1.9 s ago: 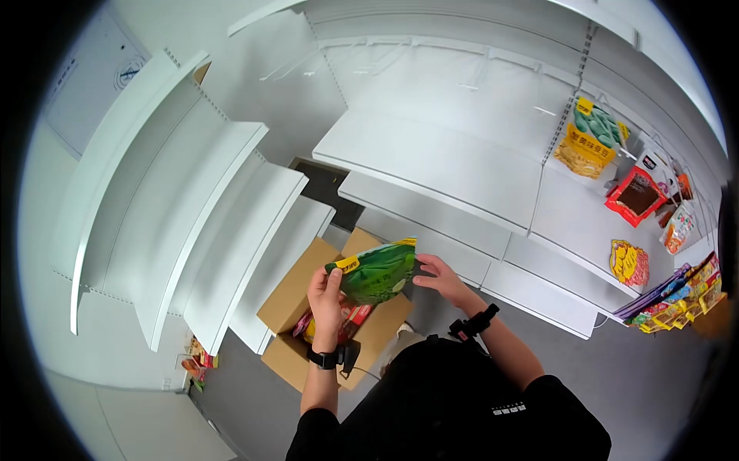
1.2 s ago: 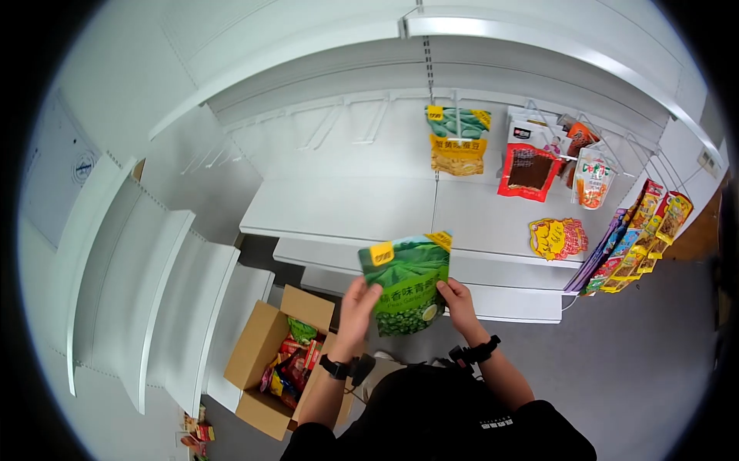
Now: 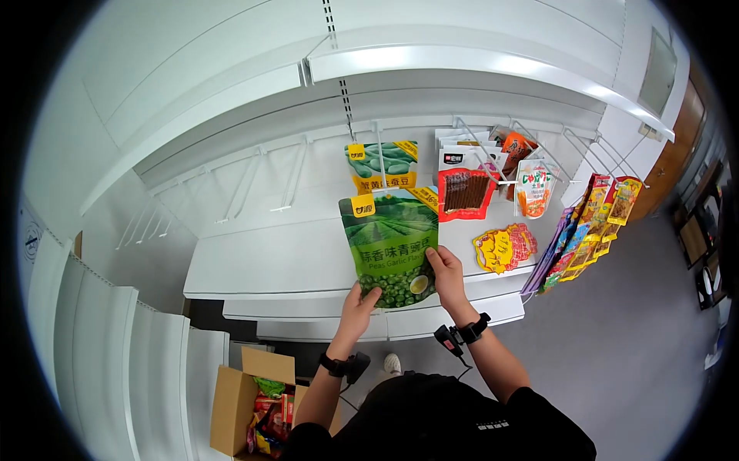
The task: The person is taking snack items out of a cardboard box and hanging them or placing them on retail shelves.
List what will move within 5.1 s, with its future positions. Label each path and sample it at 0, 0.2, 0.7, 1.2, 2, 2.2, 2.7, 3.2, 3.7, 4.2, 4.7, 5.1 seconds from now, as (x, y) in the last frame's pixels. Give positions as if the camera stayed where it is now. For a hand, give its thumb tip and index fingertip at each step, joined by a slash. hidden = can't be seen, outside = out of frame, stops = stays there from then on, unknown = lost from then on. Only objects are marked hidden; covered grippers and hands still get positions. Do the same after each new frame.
green pea snack bag: (391, 248) (390, 241) (387, 225) (381, 201) (384, 188) stops
left hand: (378, 288)/(377, 279) (377, 282)/(376, 272) (372, 263)/(374, 256) (363, 227)/(367, 234) (363, 210)/(365, 212) (361, 217)/(357, 213) (347, 262)/(342, 256) (343, 332)/(345, 327) (314, 398)/(318, 391) (272, 457)/(275, 451) outside outside
right hand: (430, 251)/(422, 250) (429, 245)/(421, 244) (422, 230)/(415, 230) (412, 204)/(405, 208) (413, 194)/(411, 198) (419, 201)/(418, 203) (432, 242)/(423, 245) (471, 290)/(462, 294) (425, 322)/(417, 328) (333, 365)/(327, 371) (289, 399)/(289, 403) (275, 396)/(275, 396)

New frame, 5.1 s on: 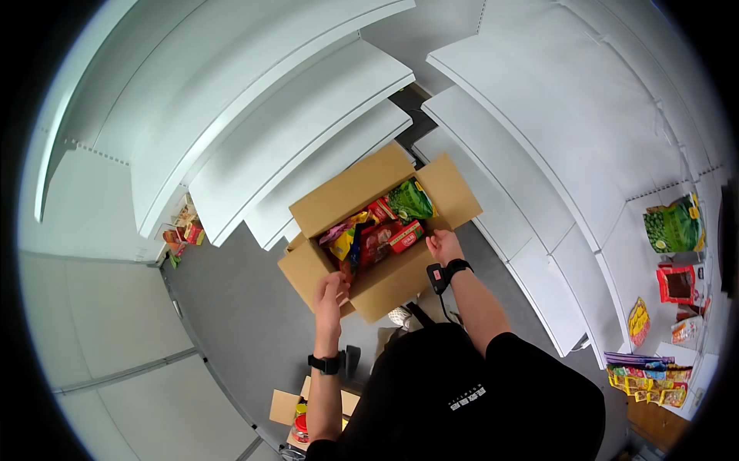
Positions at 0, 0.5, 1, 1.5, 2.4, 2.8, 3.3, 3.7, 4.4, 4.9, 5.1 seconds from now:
green pea snack bag: (410, 201) (410, 201) (410, 200) (407, 204) (395, 221) (374, 282) (423, 303) (551, 315) (606, 322) (632, 310) (644, 293)
left hand: (334, 278)/(341, 275) (339, 237)/(346, 236) (343, 238)/(350, 238) (334, 272)/(340, 271) (341, 307)/(342, 300) (360, 317)/(332, 291) (420, 324)/(418, 303) (536, 339)/(536, 324) (599, 349)/(597, 341) (623, 323)/(619, 317) (633, 305)/(629, 299)
right hand: (439, 229)/(436, 228) (427, 212)/(427, 213) (421, 207)/(419, 210) (423, 211)/(421, 213) (427, 218)/(421, 216) (419, 278)/(405, 275) (480, 322)/(464, 318) (605, 342)/(599, 334) (635, 362)/(635, 350) (651, 332)/(649, 323) (662, 317)/(660, 308)

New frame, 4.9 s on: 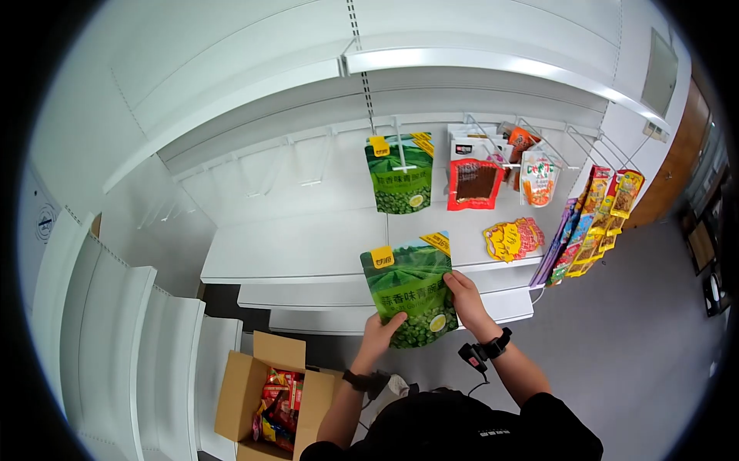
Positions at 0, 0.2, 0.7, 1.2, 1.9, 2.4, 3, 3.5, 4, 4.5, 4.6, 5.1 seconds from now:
green pea snack bag: (411, 292) (403, 269) (410, 224) (405, 215) (404, 198) (401, 182) stops
left hand: (403, 315)/(403, 312) (389, 297)/(391, 293) (384, 259)/(380, 270) (376, 241)/(381, 251) (380, 221)/(379, 222) (378, 206)/(378, 208) (373, 218)/(370, 216) (363, 244)/(364, 241) (308, 345)/(308, 341) (281, 451)/(282, 447) (281, 458)/(282, 455) outside/(264, 458)
right hand: (447, 276)/(437, 274) (439, 253)/(428, 253) (443, 210)/(434, 209) (439, 201)/(431, 200) (433, 178)/(425, 182) (431, 172)/(427, 178) (436, 185)/(432, 184) (449, 215)/(444, 215) (402, 271)/(395, 275) (311, 356)/(310, 362) (303, 365)/(303, 370) (277, 370)/(279, 376)

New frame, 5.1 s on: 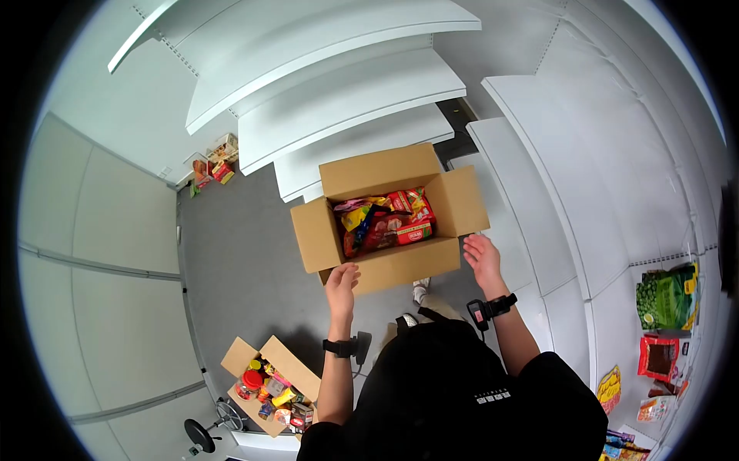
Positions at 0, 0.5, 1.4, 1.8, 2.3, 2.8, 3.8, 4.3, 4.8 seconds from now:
pink and brown snack bag: (386, 227) (386, 227) (386, 227) (388, 225) (391, 216) (399, 200) (483, 273) (565, 346) (586, 371)
left hand: (350, 268)/(353, 265) (348, 217)/(351, 216) (345, 240)/(349, 241) (347, 246)/(350, 248) (352, 243)/(356, 244) (345, 240)/(349, 238) (452, 285)/(458, 272) (541, 357)/(542, 353) (568, 383)/(569, 375)
right hand: (481, 235)/(471, 237) (447, 198)/(439, 203) (407, 208)/(407, 209) (401, 215)/(399, 216) (403, 207)/(405, 210) (421, 195)/(422, 199) (540, 293)/(551, 274) (564, 382)/(567, 368) (577, 397)/(582, 387)

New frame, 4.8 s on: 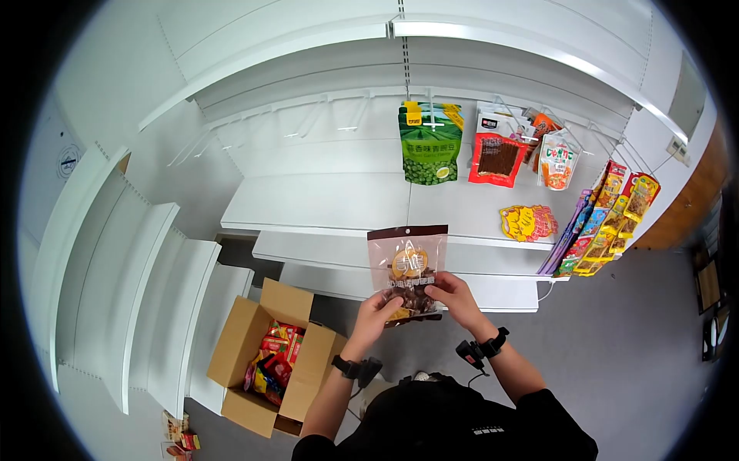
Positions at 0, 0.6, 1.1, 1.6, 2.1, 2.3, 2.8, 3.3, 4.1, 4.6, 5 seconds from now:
pink and brown snack bag: (408, 274) (385, 227) (351, 187) (352, 169) (354, 168) (356, 168) (358, 164) (367, 148) (374, 132) stops
left hand: (400, 300)/(402, 293) (372, 248)/(376, 246) (340, 205)/(345, 206) (341, 186)/(346, 189) (342, 184)/(347, 186) (342, 183)/(347, 184) (345, 178)/(350, 179) (338, 179)/(338, 174) (322, 190)/(322, 185) (318, 194)/(319, 190) (311, 201)/(315, 198)
right hand: (429, 290)/(426, 281) (405, 241)/(404, 234) (369, 200)/(371, 195) (368, 181)/(370, 176) (368, 178)/(370, 174) (370, 180)/(371, 174) (370, 172)/(372, 167) (378, 156)/(380, 152) (384, 134)/(386, 133) (387, 142)/(400, 144) (385, 175)/(391, 179)

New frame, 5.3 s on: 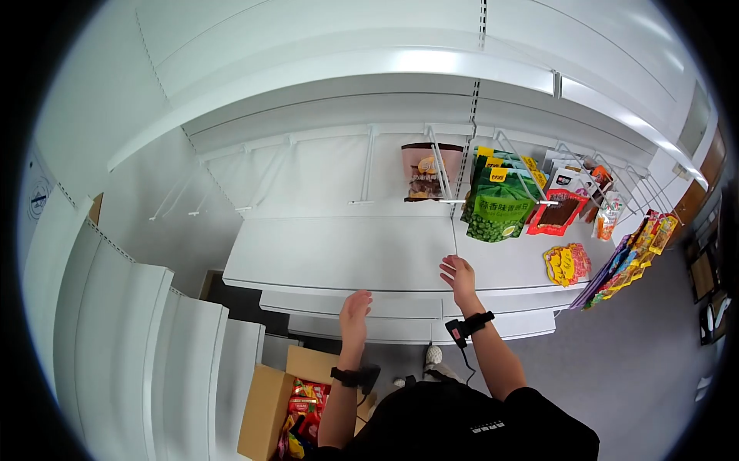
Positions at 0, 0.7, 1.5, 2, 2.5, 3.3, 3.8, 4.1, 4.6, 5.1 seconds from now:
red snack bag: hidden (314, 432) (314, 432) (314, 432) (314, 432) (311, 421) (313, 419) (299, 426) (270, 459) outside
left hand: (363, 298)/(366, 292) (344, 367)/(350, 364) outside outside outside (307, 431)/(305, 429) (309, 427)/(316, 430) (296, 439)/(300, 438) outside outside
right hand: (455, 256)/(448, 257) (482, 296)/(472, 299) (442, 375)/(434, 377) (361, 422)/(357, 424) (338, 427)/(336, 431) (330, 406)/(332, 411) (333, 402)/(335, 407) (325, 414)/(327, 420) (304, 446)/(303, 439) outside

